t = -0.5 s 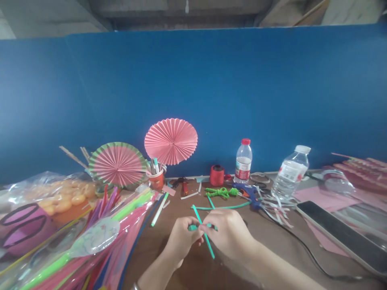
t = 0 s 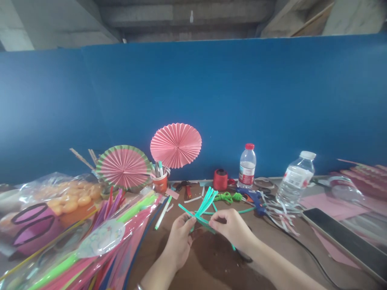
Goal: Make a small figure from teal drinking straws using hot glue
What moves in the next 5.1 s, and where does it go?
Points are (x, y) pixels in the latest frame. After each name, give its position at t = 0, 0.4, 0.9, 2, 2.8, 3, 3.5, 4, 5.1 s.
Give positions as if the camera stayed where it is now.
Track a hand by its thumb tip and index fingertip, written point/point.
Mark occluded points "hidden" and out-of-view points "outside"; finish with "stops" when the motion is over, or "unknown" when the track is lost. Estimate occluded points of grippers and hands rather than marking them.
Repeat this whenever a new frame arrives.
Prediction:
teal pipe-cleaner figure: (200, 214) (202, 217) (213, 236) (202, 215) (206, 234) (204, 218) (218, 249) (207, 222) (210, 234)
left hand: (197, 217)/(198, 217) (199, 220)/(199, 223) (212, 238)/(211, 241) (198, 218)/(199, 223) (207, 234)/(208, 236) (200, 221)/(201, 228) (208, 247)/(209, 247) (203, 225)/(203, 233) (204, 236)/(204, 241)
right hand: (211, 222)/(212, 229) (210, 224)/(213, 231) (214, 225)/(217, 229) (211, 222)/(209, 228) (215, 232)/(214, 242) (213, 230)/(208, 236) (215, 239)/(215, 242) (217, 228)/(215, 237) (209, 231)/(208, 239)

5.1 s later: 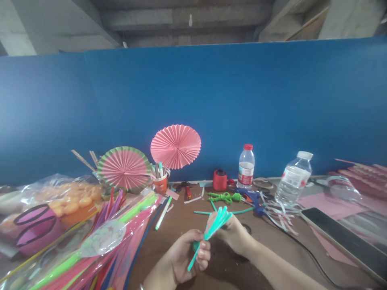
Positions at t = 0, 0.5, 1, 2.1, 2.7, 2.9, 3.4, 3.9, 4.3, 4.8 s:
teal pipe-cleaner figure: (209, 233) (205, 220) (207, 223) (211, 232) (192, 218) (201, 226) (201, 223) (200, 219) (197, 217) (197, 217)
single teal pipe cleaner: (215, 209) (215, 209) (215, 209) (215, 209) (215, 209) (215, 209) (228, 227) (227, 205) (212, 211) (208, 214)
left hand: (204, 236)/(204, 241) (205, 224)/(203, 226) (203, 227)/(205, 232) (209, 236)/(207, 234) (193, 216)/(190, 219) (204, 224)/(201, 228) (204, 226)/(205, 223) (201, 221)/(198, 218) (199, 218)/(194, 216) (198, 219)/(194, 216)
right hand: (208, 230)/(207, 238) (209, 224)/(206, 222) (206, 225)/(207, 222) (209, 236)/(211, 235) (228, 213)/(225, 214) (222, 214)/(219, 219) (223, 221)/(219, 220) (228, 208)/(222, 206) (213, 217)/(203, 214) (215, 222)/(204, 218)

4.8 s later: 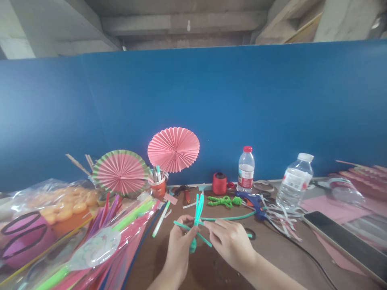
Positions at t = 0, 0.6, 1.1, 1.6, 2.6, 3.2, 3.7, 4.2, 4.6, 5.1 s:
teal pipe-cleaner figure: (196, 224) (198, 224) (196, 227) (194, 229) (200, 229) (197, 224) (198, 223) (198, 226) (197, 227) (188, 222)
single teal pipe cleaner: (206, 224) (205, 226) (204, 227) (204, 228) (213, 228) (211, 227) (210, 225) (210, 227) (207, 229) (230, 246)
left hand: (197, 226)/(193, 222) (197, 226)/(195, 224) (195, 223)/(192, 223) (193, 224)/(190, 224) (198, 226)/(196, 226) (198, 224)/(192, 225) (197, 222)/(193, 225) (198, 223)/(194, 226) (196, 222)/(191, 219) (188, 220)/(185, 219)
right hand: (215, 229)/(204, 225) (216, 231)/(207, 229) (213, 233)/(204, 229) (214, 230)/(206, 231) (217, 228)/(216, 233) (217, 227)/(215, 232) (218, 226)/(214, 231) (218, 228)/(215, 232) (213, 231)/(210, 234) (217, 224)/(216, 223)

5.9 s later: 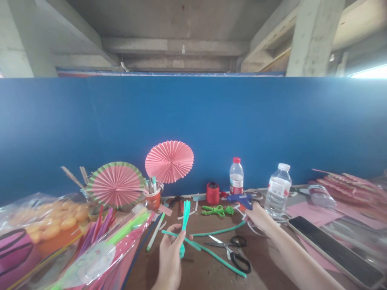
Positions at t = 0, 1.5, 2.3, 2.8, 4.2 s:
teal pipe-cleaner figure: (183, 231) (183, 234) (180, 231) (183, 231) (194, 237)
blue hot glue gun: (243, 201) (235, 209) (242, 215) (243, 213) (256, 221)
left hand: (185, 229)/(182, 228) (187, 228)/(184, 228) (185, 225)/(180, 224) (186, 228)/(181, 228) (197, 236)/(190, 233)
right hand: (243, 203)/(244, 203) (237, 220)/(235, 219) (253, 220)/(245, 210) (256, 219)/(249, 207) (203, 240)/(201, 249)

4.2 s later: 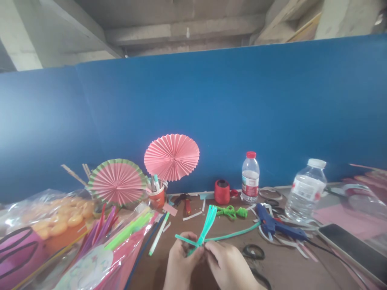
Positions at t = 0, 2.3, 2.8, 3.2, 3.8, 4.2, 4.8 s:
teal pipe-cleaner figure: (201, 240) hidden outside stops
clear bag of colored pipe cleaners: (90, 264) hidden outside outside outside outside outside

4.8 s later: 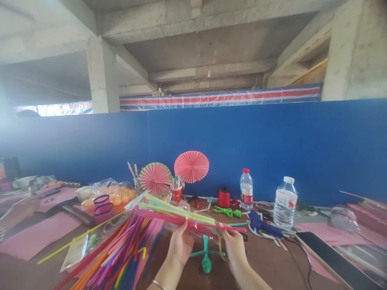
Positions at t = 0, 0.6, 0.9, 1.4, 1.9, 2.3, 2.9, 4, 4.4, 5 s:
clear bag of colored pipe cleaners: (177, 216) (173, 217) (170, 215) (173, 216) (176, 215) (176, 218) (176, 217) (172, 217) (168, 217) (171, 218)
light blue pipe cleaners: hidden hidden hidden hidden hidden hidden hidden (214, 208) (266, 187) (204, 227)
left hand: (189, 221)/(189, 213) (185, 219)/(185, 208) (186, 220)/(184, 208) (187, 220)/(189, 212) (187, 221)/(190, 216) (189, 220)/(191, 211) (190, 221)/(191, 218) (172, 215)/(172, 214) (169, 215)/(169, 209) (174, 222)/(177, 206)
right hand: (218, 224)/(216, 229) (212, 237)/(210, 239) (207, 239)/(208, 243) (210, 236)/(207, 234) (214, 236)/(211, 237) (214, 235)/(208, 234) (218, 232)/(212, 224) (251, 190)/(249, 193) (315, 201)/(316, 204) (221, 242)/(214, 243)

